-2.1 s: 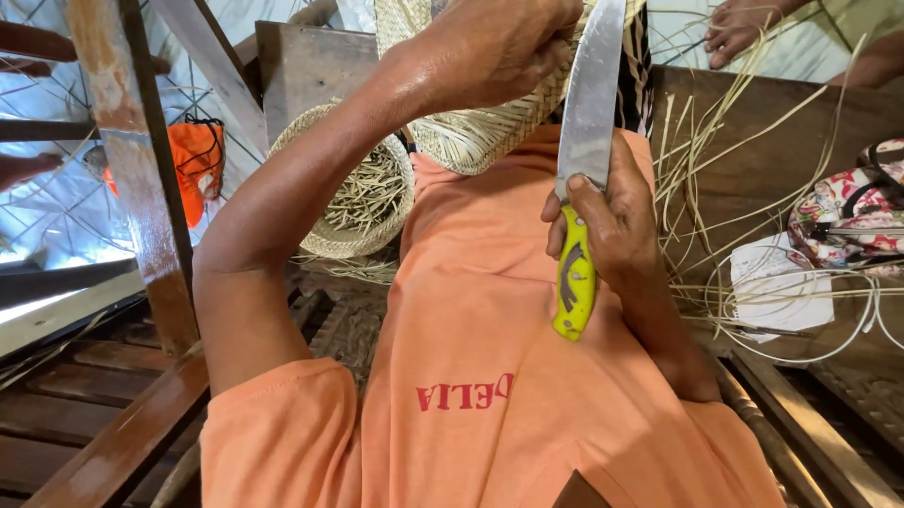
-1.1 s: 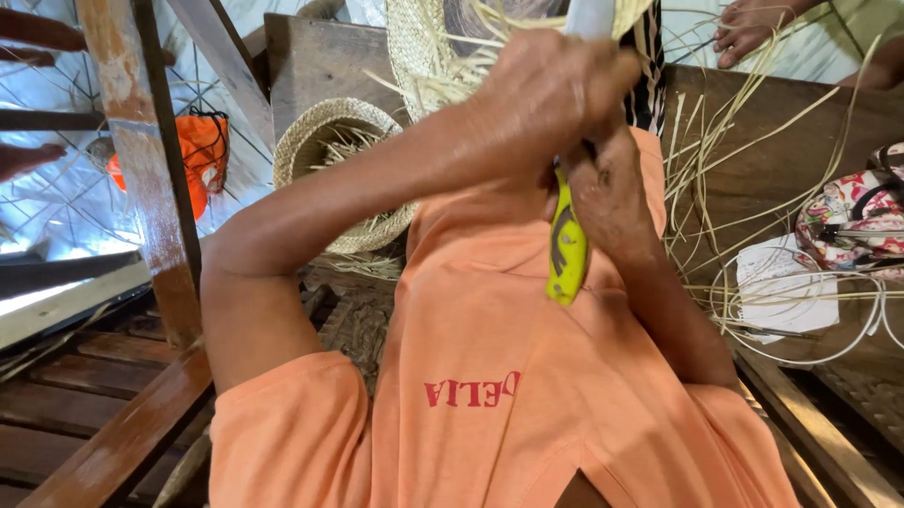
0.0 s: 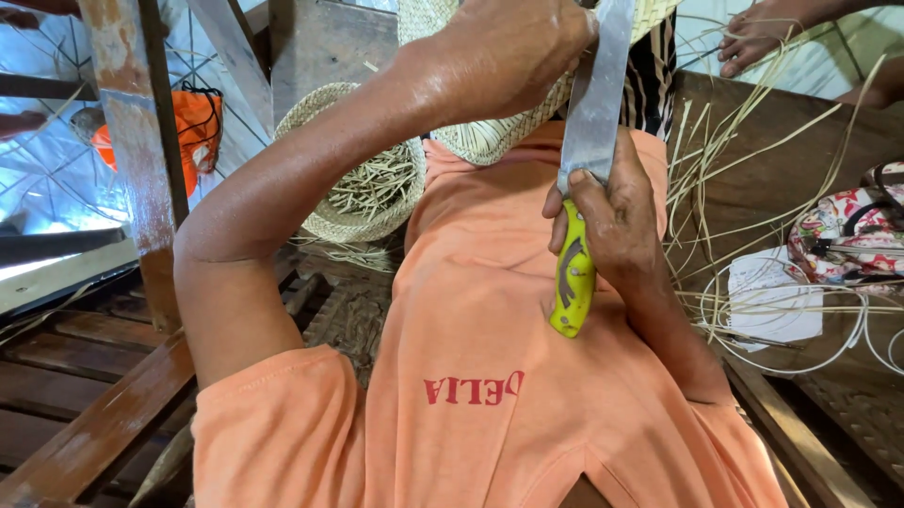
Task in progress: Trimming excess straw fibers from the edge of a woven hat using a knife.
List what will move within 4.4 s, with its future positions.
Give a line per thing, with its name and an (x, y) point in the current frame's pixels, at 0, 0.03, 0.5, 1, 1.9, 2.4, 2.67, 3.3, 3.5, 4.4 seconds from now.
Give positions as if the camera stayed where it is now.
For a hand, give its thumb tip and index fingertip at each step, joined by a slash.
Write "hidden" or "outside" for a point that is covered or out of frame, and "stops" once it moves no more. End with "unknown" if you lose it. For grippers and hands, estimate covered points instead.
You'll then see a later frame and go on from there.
knife with yellow-green handle: (589, 158) (589, 158) (576, 132) (545, 124) (744, 133) (720, 132) (731, 135) (725, 133) (734, 101) (720, 95)
woven straw hat on a wooden form: (501, 49) (502, 49) (486, 15) (507, 15) (556, 14) (556, 14) (556, 14) (566, 9) (578, 2) outside
left hand: (541, 41)/(548, 57) (542, 39)/(547, 58) (561, 48)/(570, 59) unknown
right hand: (575, 172)/(570, 142) (574, 170)/(569, 139) (561, 149)/(557, 110) (530, 143)/(531, 113) (719, 143)/(746, 109) (700, 140)/(722, 109) (704, 142)/(722, 114) (698, 131)/(720, 98) (704, 96)/(736, 72) (673, 93)/(707, 68)

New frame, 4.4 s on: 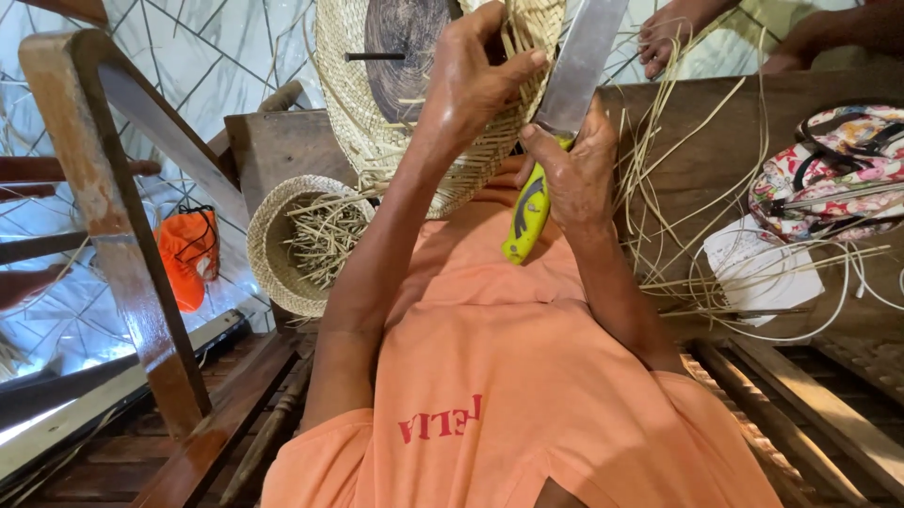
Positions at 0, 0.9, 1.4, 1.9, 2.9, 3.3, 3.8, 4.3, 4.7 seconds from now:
knife with yellow-green handle: (562, 116) (559, 127) (561, 129) (571, 139) (533, 156) (537, 156) (532, 154) (543, 162) (543, 166)
woven straw hat on a wooden form: (431, 71) (428, 81) (432, 79) (427, 86) (417, 54) (421, 62) (412, 72) (431, 59) (427, 70)
left hand: (540, 53)/(527, 44) (532, 48)/(528, 55) (541, 52)/(532, 61) (517, 39)/(501, 61) (514, 41)/(512, 54) (521, 38)/(517, 49) (516, 38)/(514, 42) (526, 38)/(517, 55) (525, 41)/(518, 63)
right hand: (523, 125)/(546, 98) (525, 136)/(542, 117) (527, 139)/(543, 118) (553, 137)/(560, 104) (514, 164)/(517, 141) (518, 166)/(519, 144) (515, 168)/(515, 153) (525, 169)/(520, 136) (524, 175)/(518, 145)

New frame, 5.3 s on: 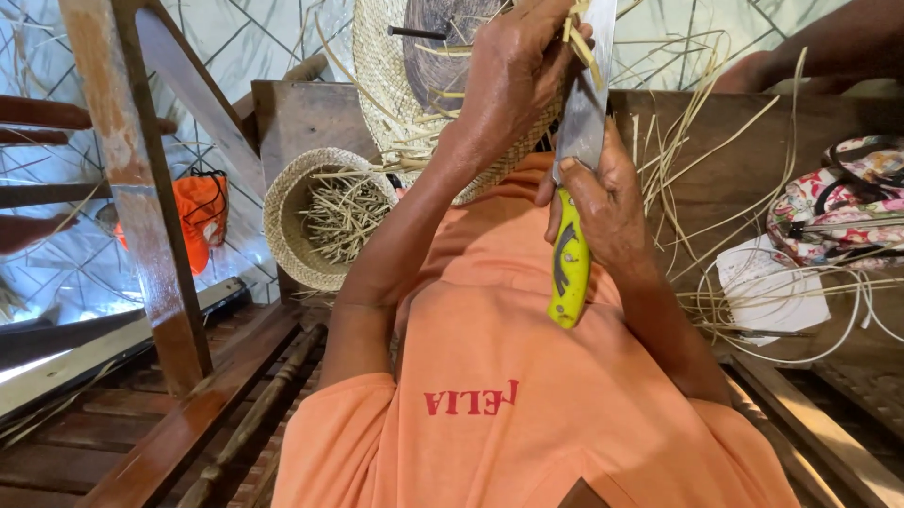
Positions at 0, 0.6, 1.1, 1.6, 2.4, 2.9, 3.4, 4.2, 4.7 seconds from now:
knife with yellow-green handle: (579, 148) (579, 133) (572, 161) (549, 169) (541, 155) (535, 128) (550, 139) (582, 138) (595, 140)
bunch of straw trimmings: (581, 42) (573, 81) (528, 33) (513, 62) (512, 103) (492, 108) (361, 97) (336, 218) (344, 221)
left hand: (581, 24)/(572, 29) (570, 47)/(572, 64) (536, 19)/(515, 50) (541, 39)/(518, 62) (547, 68)/(530, 85) (524, 76)/(518, 88) (388, 77)/(399, 80) (334, 214)/(335, 221) (337, 226)/(333, 222)
right hand: (563, 157)/(556, 128) (560, 114)/(545, 94) (556, 169)/(549, 142) (533, 174)/(521, 153) (524, 154)/(512, 142) (516, 127)/(504, 110) (531, 142)/(530, 136) (562, 148)/(560, 128) (574, 151)/(579, 110)

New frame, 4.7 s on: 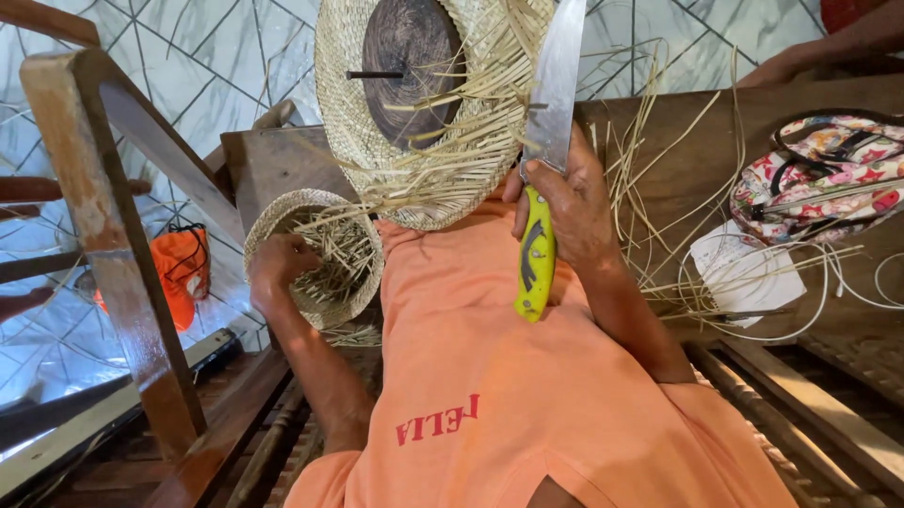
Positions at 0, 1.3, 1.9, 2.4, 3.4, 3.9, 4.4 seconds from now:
knife with yellow-green handle: (545, 152) (587, 150) (549, 170) (520, 182) (521, 175) (506, 167) (574, 161)
left hand: (318, 263)/(314, 260) (526, 81)/(532, 82) (488, 76)/(493, 93) (481, 75)/(506, 87) (516, 80)/(489, 96) unknown
right hand: (527, 165)/(526, 126) (563, 158)/(571, 142) (529, 176)/(533, 153) (503, 191)/(503, 175) (508, 185)/(502, 176) (488, 182)/(486, 175) (553, 169)/(551, 149)

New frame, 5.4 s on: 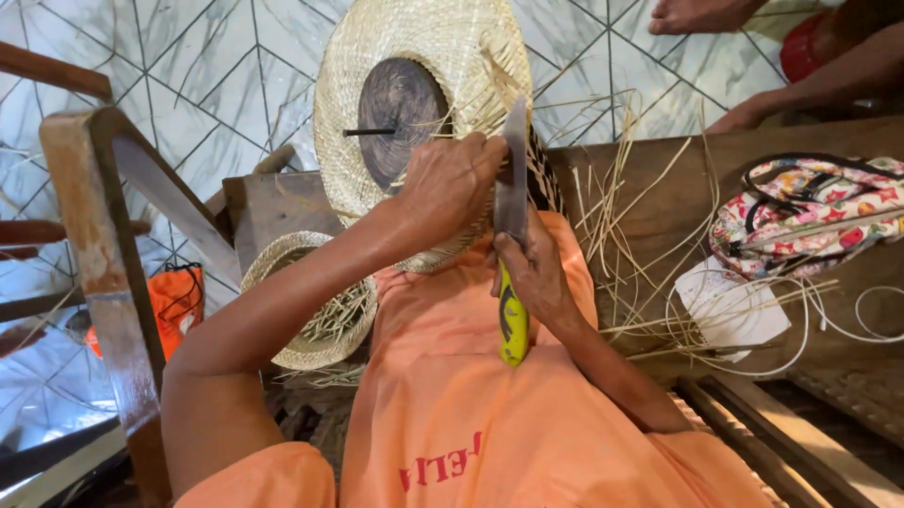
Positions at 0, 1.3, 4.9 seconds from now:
knife with yellow-green handle: (511, 229) (495, 236) (538, 177)
left hand: (484, 176)/(486, 171) (499, 178)/(511, 205) unknown
right hand: (500, 231)/(489, 219) (478, 231)/(476, 231) (527, 178)/(524, 176)

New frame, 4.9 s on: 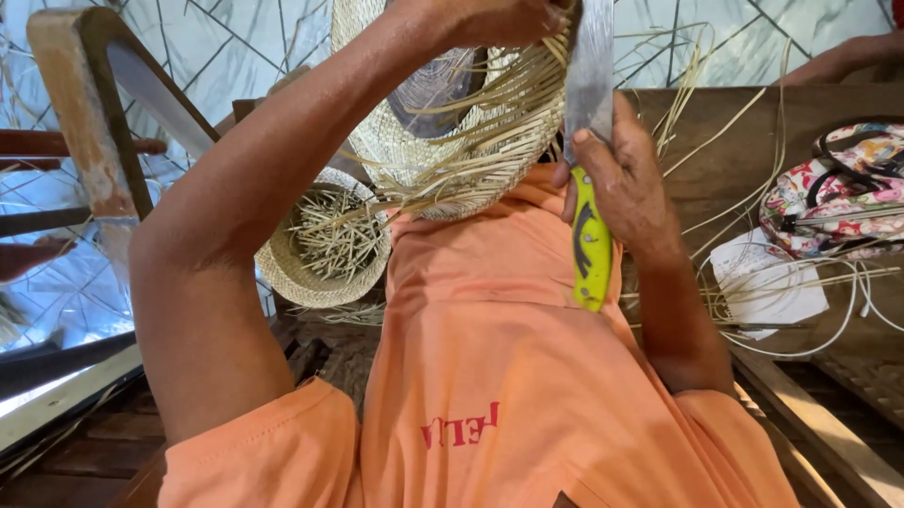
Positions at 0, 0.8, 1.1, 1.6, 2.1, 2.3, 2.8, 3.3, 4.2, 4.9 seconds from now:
knife with yellow-green handle: (589, 130) (614, 120) (612, 108) (610, 136) (600, 145) (585, 189) (666, 144) (610, 172) (641, 161) (644, 164)
right hand: (577, 129)/(571, 127) (600, 103)/(595, 112) (597, 90)/(585, 83) (594, 133)/(586, 137) (584, 148)/(582, 153) (555, 120)/(556, 160) (648, 149)/(653, 130) (596, 170)/(600, 144) (628, 164)/(632, 139) (629, 168)/(624, 134)

